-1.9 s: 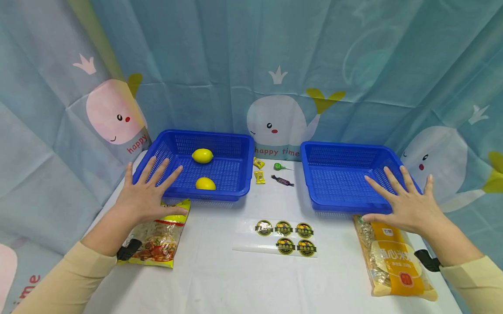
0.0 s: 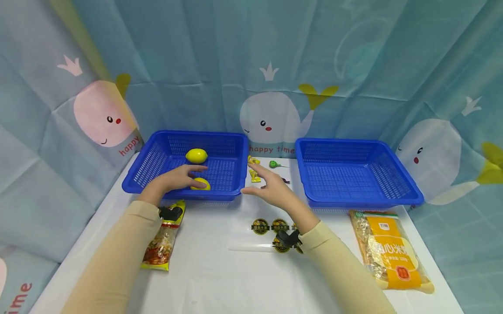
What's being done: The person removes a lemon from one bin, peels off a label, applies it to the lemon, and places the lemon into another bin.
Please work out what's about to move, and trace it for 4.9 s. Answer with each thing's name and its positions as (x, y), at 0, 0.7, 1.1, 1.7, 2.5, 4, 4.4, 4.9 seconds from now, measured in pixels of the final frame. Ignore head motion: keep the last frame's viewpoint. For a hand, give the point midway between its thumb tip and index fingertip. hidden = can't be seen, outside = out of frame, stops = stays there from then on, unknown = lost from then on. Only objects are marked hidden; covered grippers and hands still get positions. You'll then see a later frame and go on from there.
yellow lemon: (200, 185) (201, 183) (199, 174) (231, 179) (265, 192) (270, 198) stops
left hand: (200, 177) (198, 182) (197, 170) (229, 175) (257, 189) (263, 195) (262, 194) (256, 206)
right hand: (239, 177) (233, 183) (234, 182) (242, 182) (264, 192) (270, 198) (271, 199) (277, 208)

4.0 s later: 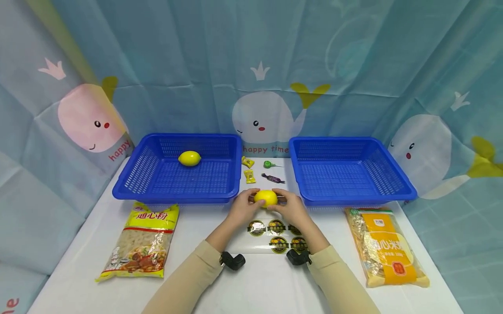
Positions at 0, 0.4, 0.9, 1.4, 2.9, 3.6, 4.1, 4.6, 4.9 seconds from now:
yellow lemon: (266, 199) (266, 199) (266, 199) (266, 199) (266, 199) (266, 199) (266, 199) (270, 204) (269, 209)
round black and gold sticker: (256, 228) (256, 228) (256, 228) (257, 229) (254, 222) (251, 217) (251, 218) (252, 215) (255, 215)
left hand: (258, 196) (257, 195) (251, 207) (252, 224) (245, 221) (243, 217) (244, 217) (246, 213) (248, 212)
right hand: (265, 199) (266, 199) (273, 208) (267, 227) (263, 228) (268, 222) (265, 199) (264, 197) (263, 202)

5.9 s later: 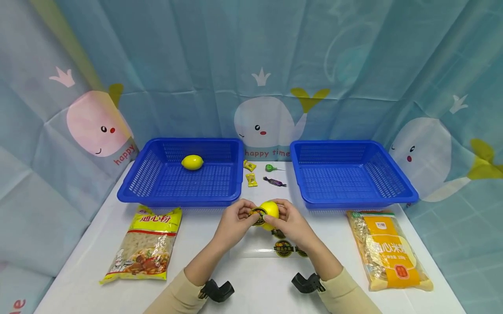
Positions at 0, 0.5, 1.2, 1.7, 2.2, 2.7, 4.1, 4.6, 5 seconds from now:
right hand: (261, 210) (263, 205) (265, 204) (264, 203) (262, 204) (264, 203) (265, 202) (269, 202) (269, 202)

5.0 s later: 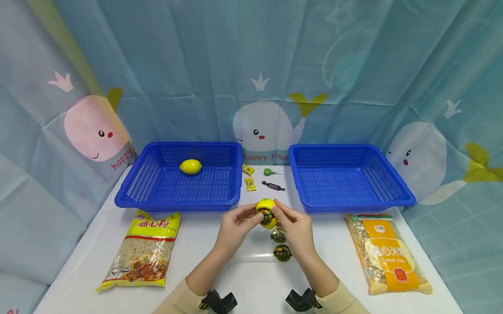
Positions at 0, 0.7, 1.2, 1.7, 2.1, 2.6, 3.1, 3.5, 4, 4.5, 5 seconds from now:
yellow lemon: (267, 214) (266, 214) (266, 214) (270, 214) (281, 212) (299, 198) (309, 190) (362, 170) stops
round black and gold sticker: (266, 216) (263, 217) (263, 216) (267, 217) (278, 214) (298, 200) (307, 185) (355, 171) stops
left hand: (256, 212) (259, 214) (259, 214) (264, 213) (275, 209) (296, 195) (305, 184) (305, 193) (302, 199) (293, 201) (270, 190)
right hand: (269, 205) (313, 192) (365, 182) (398, 183) (400, 191) (401, 191) (401, 191) (399, 191) (401, 191) (396, 185) (349, 181)

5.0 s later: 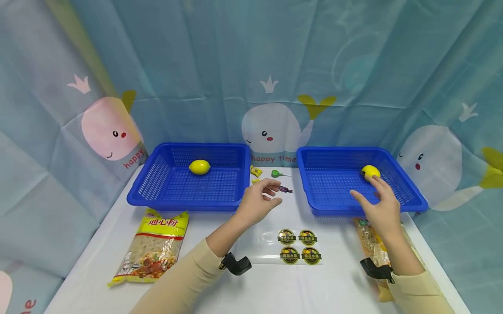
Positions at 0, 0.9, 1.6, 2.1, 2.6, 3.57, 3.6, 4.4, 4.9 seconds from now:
yellow lemon: (200, 167) (200, 167) (200, 167) (204, 167) (203, 168) (214, 161) (216, 161) (248, 189) (267, 197)
left hand: (277, 192) (223, 147) (197, 150) (192, 160) (193, 167) (210, 156) (211, 157) (245, 185) (259, 195)
right hand: (357, 184) (266, 182) (236, 193) (236, 194) (235, 194) (236, 194) (236, 194) (252, 189) (268, 197)

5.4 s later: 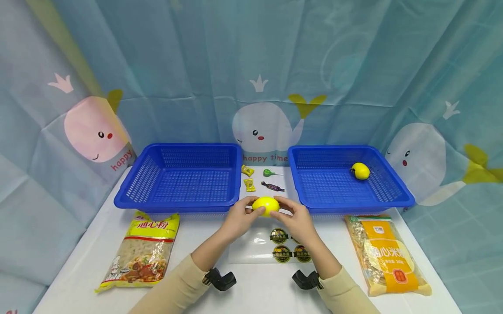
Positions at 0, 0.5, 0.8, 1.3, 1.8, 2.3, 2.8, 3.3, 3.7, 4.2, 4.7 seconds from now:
round black and gold sticker: (278, 235) (278, 235) (278, 235) (278, 235) (278, 235) (278, 235) (278, 235) (274, 238) (273, 237) (273, 233) (258, 229)
left hand: (258, 204) (259, 207) (257, 206) (254, 205) (250, 218) (260, 231) (264, 237) (269, 232) (270, 234) (266, 231) (253, 227)
right hand: (267, 206) (267, 207) (266, 206) (268, 206) (281, 219) (287, 234) (287, 237) (280, 232) (279, 229) (279, 228) (283, 232)

